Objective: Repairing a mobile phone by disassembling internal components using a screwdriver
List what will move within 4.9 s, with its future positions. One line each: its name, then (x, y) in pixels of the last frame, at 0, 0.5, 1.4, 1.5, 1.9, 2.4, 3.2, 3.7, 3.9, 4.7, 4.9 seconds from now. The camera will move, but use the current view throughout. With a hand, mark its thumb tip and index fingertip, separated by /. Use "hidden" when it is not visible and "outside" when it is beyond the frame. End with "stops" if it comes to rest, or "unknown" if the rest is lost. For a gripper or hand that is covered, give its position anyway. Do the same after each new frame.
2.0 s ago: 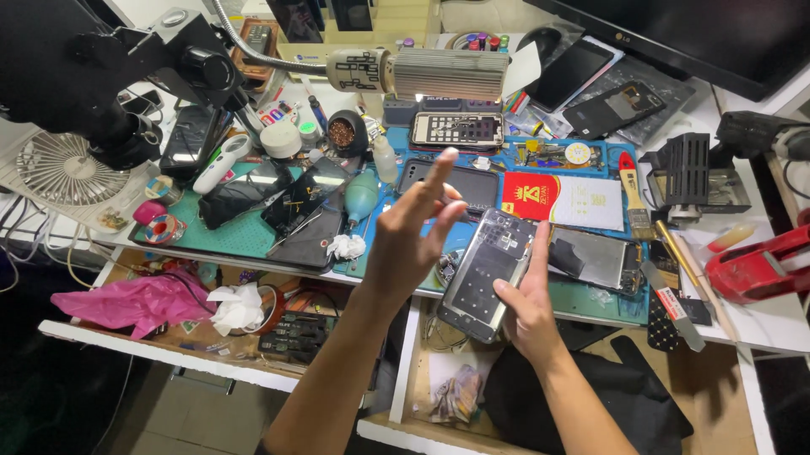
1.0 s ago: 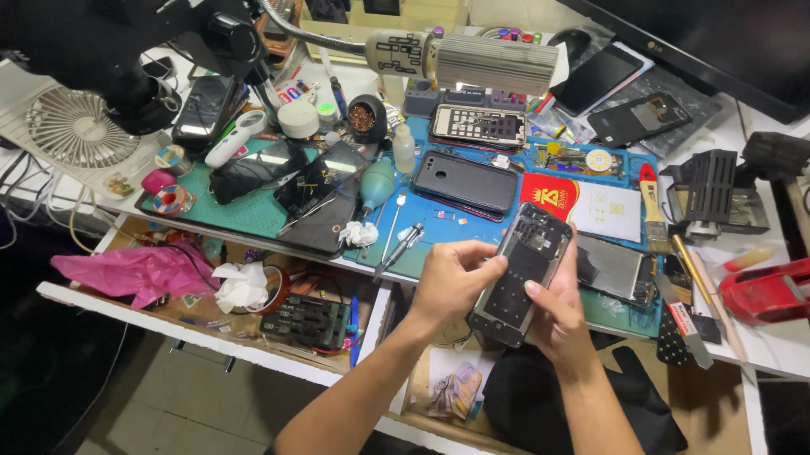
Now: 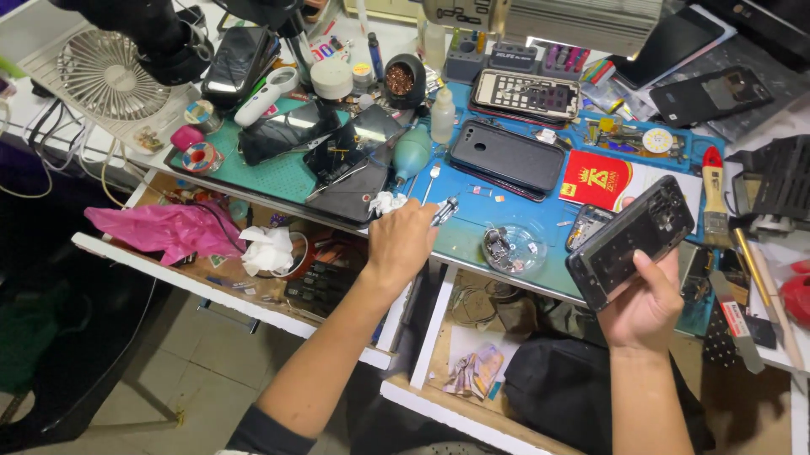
black smartphone with back cover removed: (630, 241) (622, 255) (624, 255) (620, 257) (561, 275) (550, 283) (545, 262) (599, 256) (601, 257) (595, 256) (587, 256)
clear round dish of small parts: (513, 249) (513, 249) (507, 242) (491, 212) (394, 52) (379, 1) hidden hidden hidden hidden hidden
tiny SIM card: (477, 191) (477, 191) (477, 191) (477, 191) (477, 191) (477, 191) (477, 191) hidden hidden hidden (513, 206)
left hand: (437, 231)/(431, 214) (490, 201)/(493, 198) (490, 205)/(486, 221) (474, 181)/(475, 196) (363, 64)/(342, 43) (354, 0)/outside (440, 101)/(447, 106) (501, 200)/(497, 198) (500, 200)/(499, 201) (473, 194)/(471, 193) (511, 212)/(512, 205)
right hand: (636, 255)/(655, 202) (631, 262)/(679, 201) (638, 263)/(643, 245) (634, 264)/(639, 246) (568, 285)/(558, 270) (557, 304)/(551, 299) (553, 273)/(541, 271) (596, 271)/(586, 259) (600, 269)/(590, 258) (598, 265)/(587, 252) (588, 262)/(576, 251)

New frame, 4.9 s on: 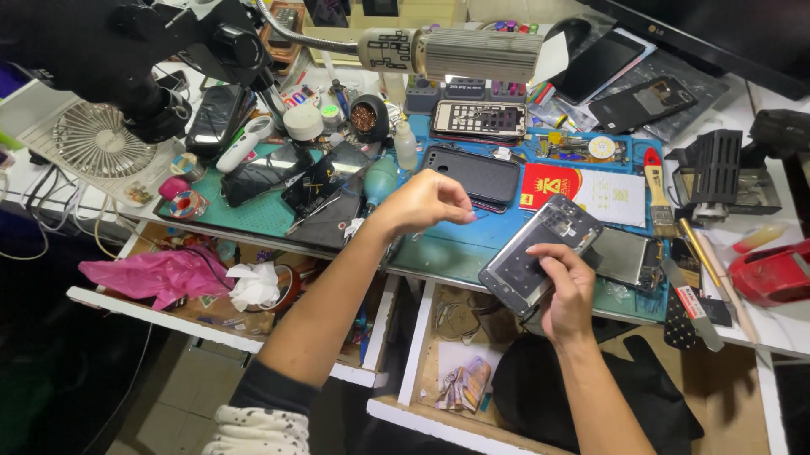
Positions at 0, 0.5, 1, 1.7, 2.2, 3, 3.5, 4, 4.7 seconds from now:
black smartphone with back cover removed: (542, 254) (532, 258) (545, 255) (534, 255) (522, 260) (523, 261) (528, 255) (537, 253) (538, 252)
tiny SIM card: (472, 216) (505, 231) (538, 246) (521, 258) (510, 262) (506, 262) hidden hidden hidden
left hand: (470, 221)/(471, 216) (522, 257)/(525, 249) (461, 214)/(461, 208) (489, 251)/(487, 228) (491, 254)/(492, 243) (480, 256)/(478, 251) (494, 258)/(491, 254) (500, 252)/(498, 254) (502, 253)/(499, 256)
right hand: (543, 260)/(532, 251) (523, 253)/(519, 257) (538, 246)/(535, 252) (523, 254)/(519, 262) (511, 256)/(511, 268) (504, 258)/(508, 271) (505, 256)/(505, 267) (513, 257)/(512, 268) (512, 255)/(511, 267)

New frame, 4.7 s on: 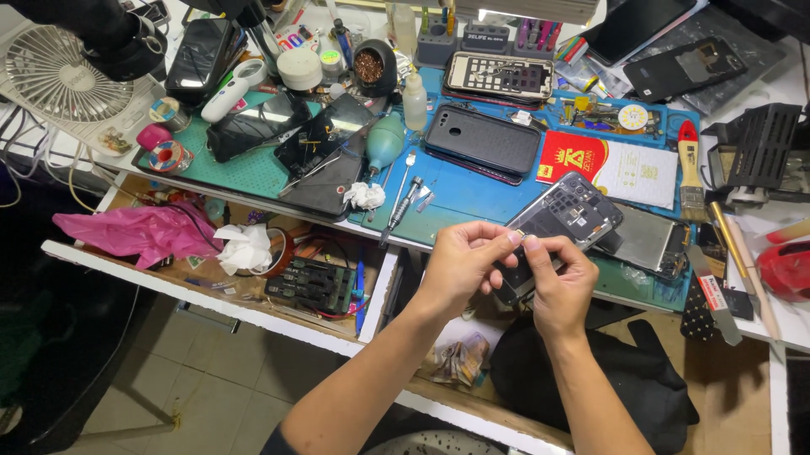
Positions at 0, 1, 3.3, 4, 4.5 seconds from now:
black smartphone with back cover removed: (558, 235) (544, 238) (512, 245) (519, 248) (534, 244)
left hand: (519, 234)/(514, 237) (514, 241)/(511, 238) (500, 246)/(503, 242) (500, 249)/(504, 242) (522, 235)/(521, 233)
right hand: (529, 236)/(526, 249) (527, 239)/(524, 251) (500, 250)/(516, 242) (510, 242)/(497, 256) (526, 237)/(511, 255)

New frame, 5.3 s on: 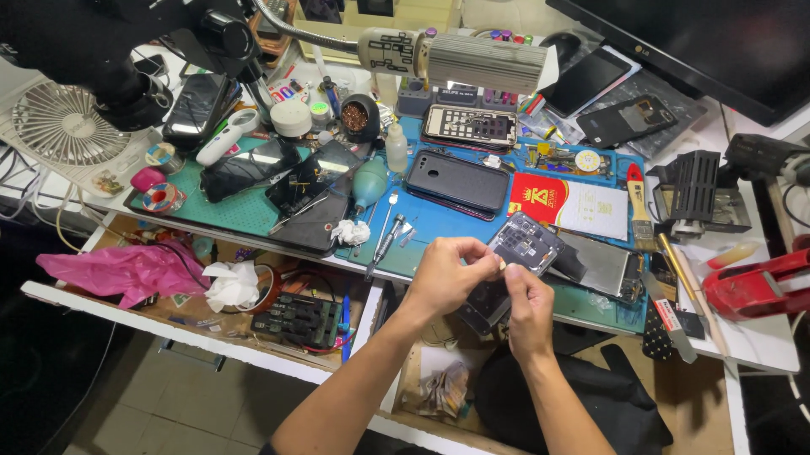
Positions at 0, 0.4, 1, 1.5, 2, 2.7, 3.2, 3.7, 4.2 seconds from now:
black smartphone with back cover removed: (509, 269) (513, 293) (499, 282) (505, 274) (497, 274) (518, 284) (506, 281) (505, 281) (497, 285)
tiny white and gold SIM card: (502, 265) (451, 238) (455, 257) (477, 281) (479, 279) (492, 281) (488, 288) (480, 294) (451, 264)
left hand: (499, 262)/(497, 265) (450, 237)/(451, 240) (449, 253)/(452, 256) (477, 280)/(478, 281) (479, 279)/(478, 281) (494, 277)/(493, 282) (489, 285)/(489, 292) (481, 291)/(485, 296) (448, 261)/(449, 266)
right hand: (510, 266)/(491, 284) (543, 268)/(523, 298) (505, 284)/(524, 214) (508, 276)/(540, 234) (501, 280)/(544, 229) (550, 284)/(502, 240) (527, 277)/(492, 248) (526, 268)/(491, 275) (491, 281)/(511, 263)

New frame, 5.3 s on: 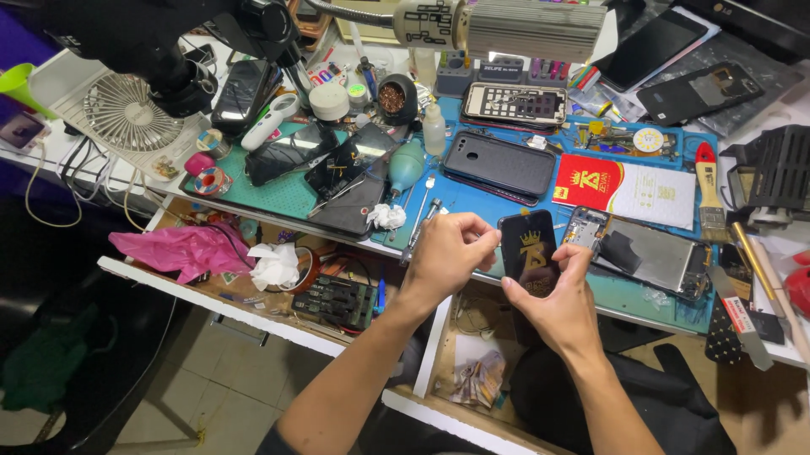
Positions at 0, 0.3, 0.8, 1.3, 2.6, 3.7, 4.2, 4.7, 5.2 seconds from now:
black smartphone with back cover removed: (532, 268) (528, 266) (518, 270) (516, 277) (523, 293) (545, 272) (600, 275) stops
left hand: (496, 235)/(498, 243) (491, 237)/(496, 239) (462, 260)/(475, 198) (496, 251)/(485, 192) (511, 250)/(465, 188) (552, 312)/(548, 270) (616, 380)/(600, 308) (625, 410)/(632, 331) (501, 297)/(491, 322)
right hand: (501, 283)/(557, 256) (501, 285)/(553, 259) (505, 292)/(541, 263) (504, 293)/(534, 264) (522, 287)/(540, 264) (546, 259)/(580, 257) (632, 276)/(564, 264) (643, 272)/(572, 268) (650, 266)/(596, 262)

